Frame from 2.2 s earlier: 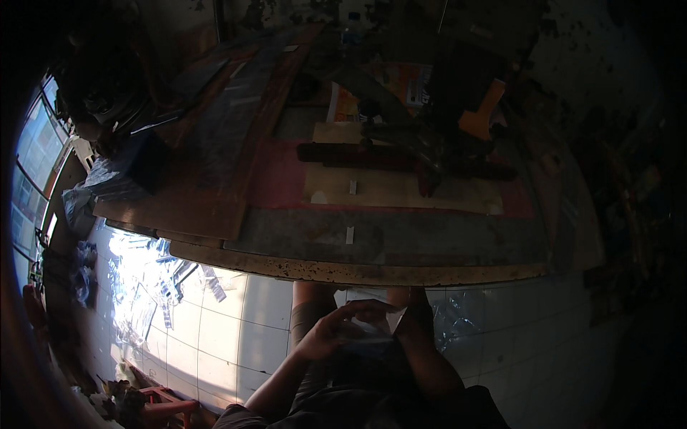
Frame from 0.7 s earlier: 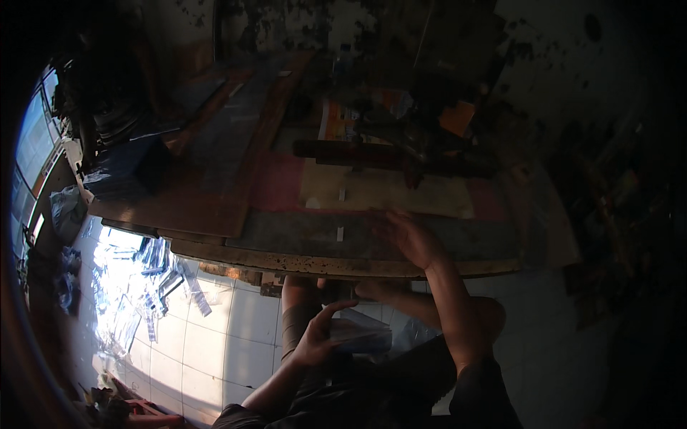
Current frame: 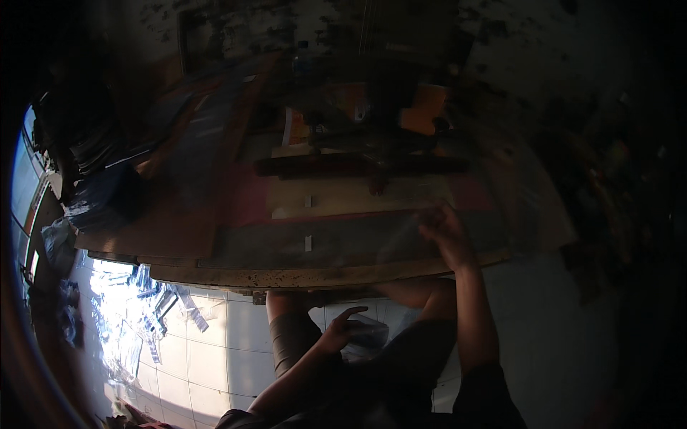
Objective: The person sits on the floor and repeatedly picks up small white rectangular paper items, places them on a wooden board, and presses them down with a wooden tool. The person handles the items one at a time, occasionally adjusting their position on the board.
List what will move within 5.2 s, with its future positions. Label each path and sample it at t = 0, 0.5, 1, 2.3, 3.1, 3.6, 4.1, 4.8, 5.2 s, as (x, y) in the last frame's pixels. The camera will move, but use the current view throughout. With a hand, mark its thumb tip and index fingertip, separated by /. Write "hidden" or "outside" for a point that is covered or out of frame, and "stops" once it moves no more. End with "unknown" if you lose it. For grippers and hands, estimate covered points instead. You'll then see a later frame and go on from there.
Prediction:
stack of clear plastic sleeves: (366, 334) (364, 332) (364, 332) (366, 330) (373, 328) (378, 317) (365, 331) (358, 369) (363, 363)
single clear plastic sleeve: (399, 236) (405, 232) (399, 233) (428, 197) (436, 161) (397, 324) (377, 324) (405, 340) (473, 239)
left hand: (363, 332)/(366, 311) (356, 333)/(360, 311) (356, 332)/(359, 311) (354, 328)/(360, 303) (364, 328)/(368, 302) (364, 319)/(374, 296) (360, 345)/(369, 329) (327, 391)/(346, 389) (356, 362)/(373, 339)
right hand: (422, 227)/(424, 202) (425, 229)/(430, 202) (420, 236)/(419, 214) (448, 181)/(448, 173) (452, 136)/(456, 130) (407, 374)/(400, 369) (396, 326)/(386, 338) (450, 309)/(456, 300) (478, 234)/(502, 210)

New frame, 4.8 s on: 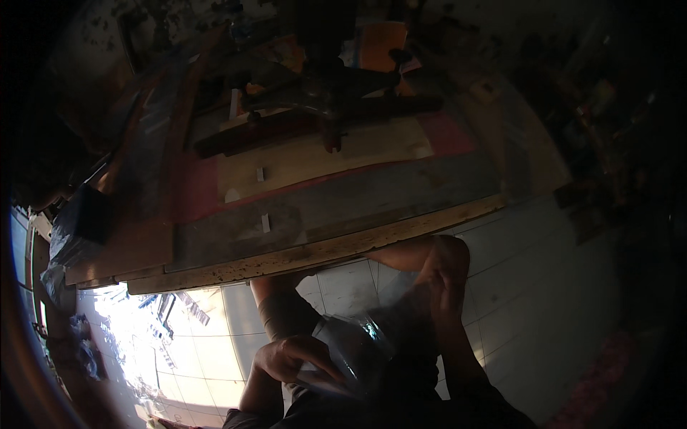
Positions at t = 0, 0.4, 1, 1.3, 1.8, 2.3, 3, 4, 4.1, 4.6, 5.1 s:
stack of clear plastic sleeves: (346, 354) (354, 342) (364, 329) (364, 327) (360, 336) (347, 344) (350, 331) (339, 322) stops
single clear plastic sleeve: (397, 306) (456, 189) (431, 159) (428, 159) (430, 162) (359, 300) (344, 257) (310, 205) (307, 199) (300, 182) (298, 183)
left hand: (318, 382)/(335, 378) (345, 342)/(360, 314) (350, 342)/(361, 310) (352, 338)/(362, 307) (350, 340)/(343, 290) (331, 350)/(327, 297) (339, 336)/(329, 298) (319, 337)/(324, 310) (319, 336)/(323, 308) (320, 335)/(320, 303) (319, 336)/(319, 301)
right hand: (441, 267)/(447, 255) (461, 184)/(488, 152) (433, 155)/(438, 137) (434, 154)/(437, 143) (439, 155)/(443, 147) (369, 297)/(365, 293) (396, 202)/(475, 114) (300, 213)/(300, 179) (297, 207)/(296, 171) (290, 191)/(290, 158) (288, 192)/(289, 158)

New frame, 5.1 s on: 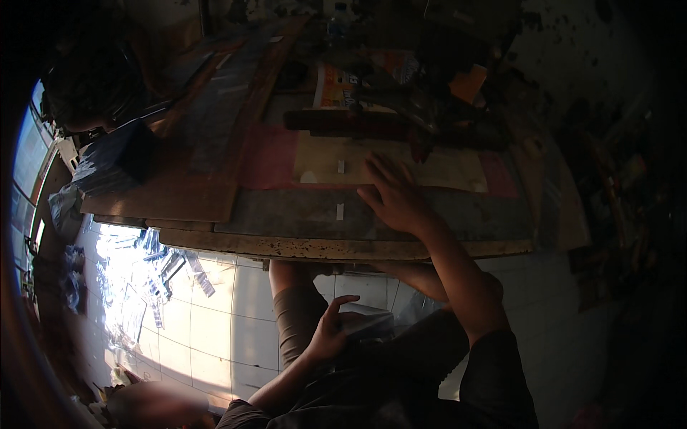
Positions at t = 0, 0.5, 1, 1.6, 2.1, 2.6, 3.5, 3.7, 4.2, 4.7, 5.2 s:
single clear plastic sleeve: (372, 186) (372, 186) (370, 187) (370, 186) (369, 187) (369, 187) (376, 210) (404, 241) (440, 274) stops

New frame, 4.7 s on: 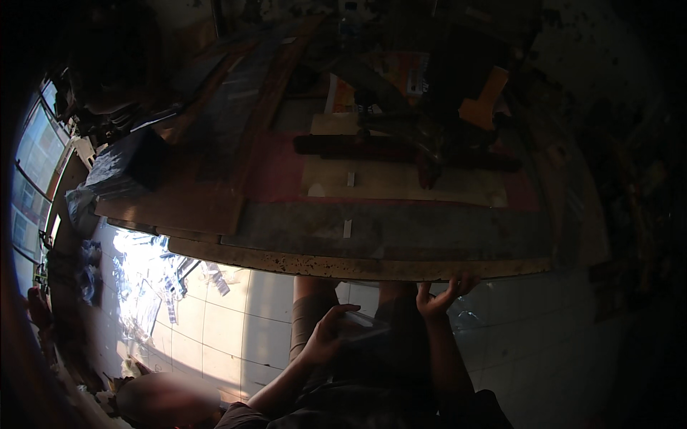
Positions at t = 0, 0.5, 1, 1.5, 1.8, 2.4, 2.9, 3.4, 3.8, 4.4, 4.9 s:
single clear plastic sleeve: (452, 292) (451, 292) (451, 292) (451, 292) (452, 292) (451, 292) (450, 287) (414, 234) (388, 171) (389, 172) (383, 182)
right hand: (425, 280)/(454, 275) (424, 279)/(453, 274) (424, 279)/(454, 274) (423, 279)/(454, 274) (424, 279)/(454, 275) (425, 279)/(453, 275) (431, 283)/(456, 271) (406, 220)/(412, 197) (383, 157)/(386, 137) (383, 160)/(388, 147) (385, 214)/(388, 185)

